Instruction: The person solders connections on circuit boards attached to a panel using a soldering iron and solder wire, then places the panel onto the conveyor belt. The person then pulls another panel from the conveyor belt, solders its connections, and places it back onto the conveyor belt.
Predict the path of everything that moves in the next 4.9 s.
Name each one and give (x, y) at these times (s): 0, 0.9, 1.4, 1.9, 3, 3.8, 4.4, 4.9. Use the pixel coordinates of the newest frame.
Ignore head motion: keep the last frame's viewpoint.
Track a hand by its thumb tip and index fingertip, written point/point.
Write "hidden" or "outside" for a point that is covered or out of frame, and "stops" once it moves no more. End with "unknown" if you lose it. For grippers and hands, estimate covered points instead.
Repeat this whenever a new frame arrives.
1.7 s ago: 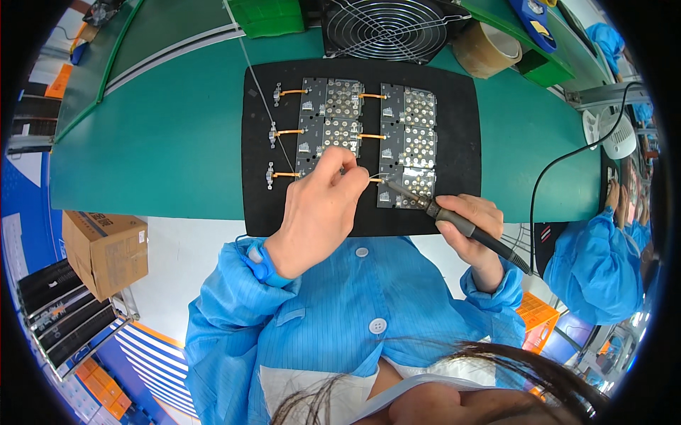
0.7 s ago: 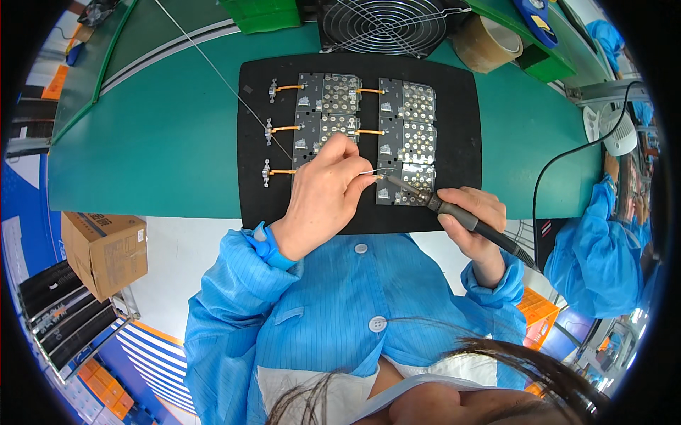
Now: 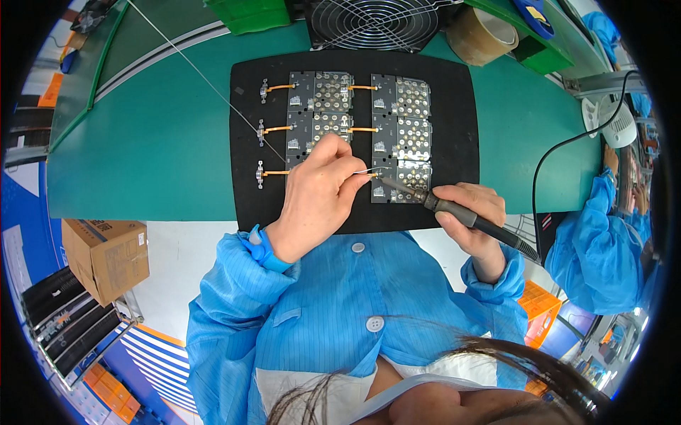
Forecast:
soldering iron: (447, 207) (451, 201) (482, 201) (542, 132) (441, 167) (458, 165) (454, 158) (452, 154)
solder wire: (266, 141) (260, 140) (221, 152) (150, 159) (157, 229) (74, 145) (171, 35) (159, 31)
black panel with circuit boards: (354, 140) (354, 140) (354, 140) (354, 140) (279, 138) (113, 62) outside outside
left hand: (362, 178)/(357, 174) (361, 176)/(356, 171) (317, 166)/(316, 162) (220, 174)/(219, 172) (167, 206)/(177, 185) (84, 119)/(81, 116) (184, 28)/(195, 22) (186, 21)/(191, 19)
right hand: (433, 215)/(437, 189) (439, 213)/(441, 190) (455, 207)/(458, 184) (518, 123)/(525, 100) (417, 175)/(413, 157) (440, 165)/(442, 146) stops

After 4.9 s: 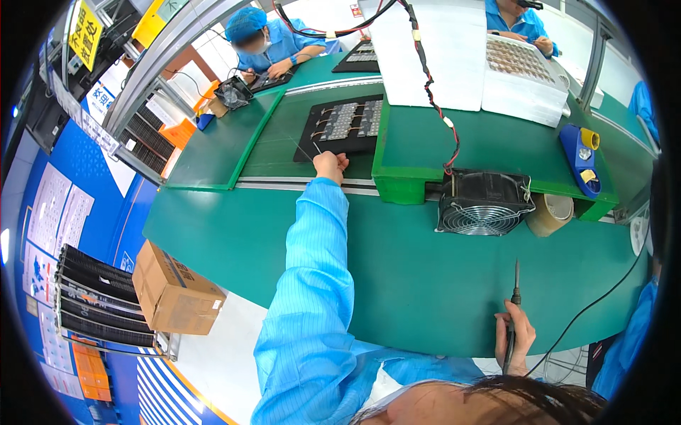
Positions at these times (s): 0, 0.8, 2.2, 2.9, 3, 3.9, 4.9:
soldering iron: (514, 311) (515, 312) (607, 138) (611, 152) stops
solder wire: (304, 152) (302, 182) (286, 190) (290, 189) (290, 190) (285, 192) (286, 193)
left hand: (328, 152)/(332, 151) (315, 173)/(328, 176) (310, 175)/(319, 187) stops
right hand: (504, 321)/(508, 307) (505, 319)/(510, 304) (589, 134)/(595, 135) (571, 410)/(591, 354) (566, 419)/(586, 371) unknown

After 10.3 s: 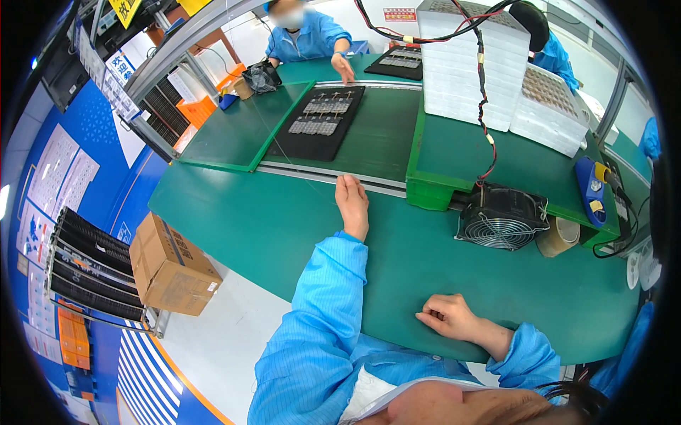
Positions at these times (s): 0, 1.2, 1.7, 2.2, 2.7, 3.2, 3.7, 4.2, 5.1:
solder wire: (303, 176) (307, 185) (303, 183) (299, 181) (272, 166) (256, 178) (238, 308) (282, 288) (339, 232)
black panel with circuit boards: (397, 64) (397, 64) (397, 64) (397, 64) (326, 114) (305, 124) (298, 295) (362, 305) (470, 308)

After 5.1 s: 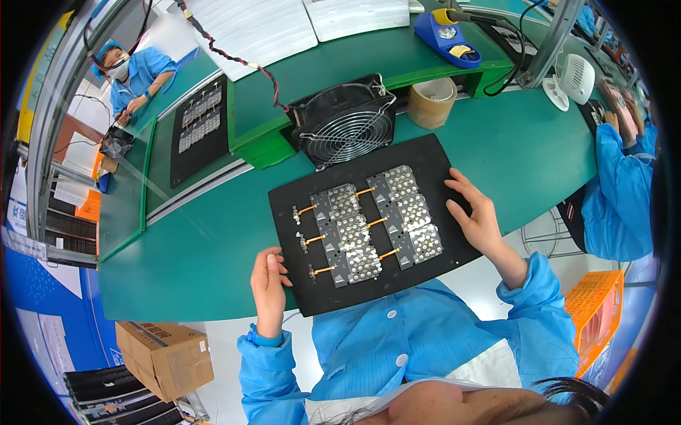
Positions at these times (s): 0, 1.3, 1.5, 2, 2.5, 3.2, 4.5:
soldering iron: (481, 18) (475, 19) (485, 19) (476, 124) (430, 175) (358, 203) (358, 199)
solder wire: (218, 234) (210, 270) (208, 282) (208, 277) (207, 269) (221, 267) (246, 245)
left hand: (270, 255)/(280, 249) (298, 249)/(295, 249) (290, 249)/(287, 249) (282, 248)/(278, 248) (276, 248)/(274, 245) (288, 240)/(285, 237) (314, 213)/(309, 206)
right hand: (452, 205)/(448, 183) (463, 11)/(458, 13) (469, 11)/(464, 12) (464, 126)/(465, 105) (428, 190)/(422, 161) (359, 216)/(350, 196) (365, 211)/(354, 192)

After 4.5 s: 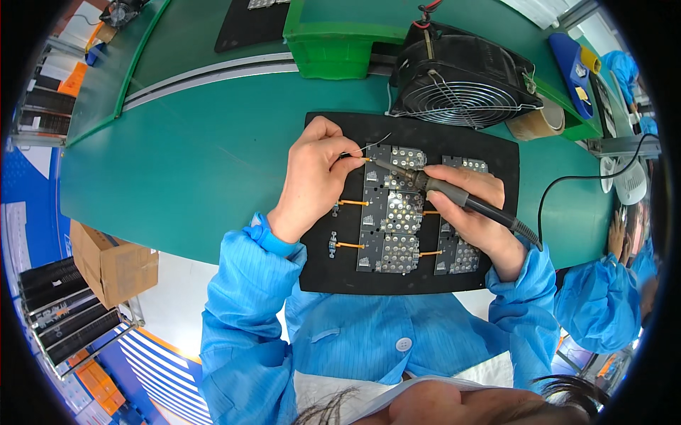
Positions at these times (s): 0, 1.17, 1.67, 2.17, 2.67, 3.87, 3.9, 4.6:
soldering iron: (445, 189) (447, 187) (462, 193) (576, 201) (496, 229) (443, 232) stops
solder wire: (250, 173) hidden (244, 163) (206, 178) (204, 231) (215, 212) (215, 212) (213, 194)
right hand: (431, 197)/(430, 169) (430, 196)/(431, 167) (445, 202)/(445, 174) (566, 196)/(573, 178) (479, 232)/(486, 204) (427, 240)/(430, 210) stops

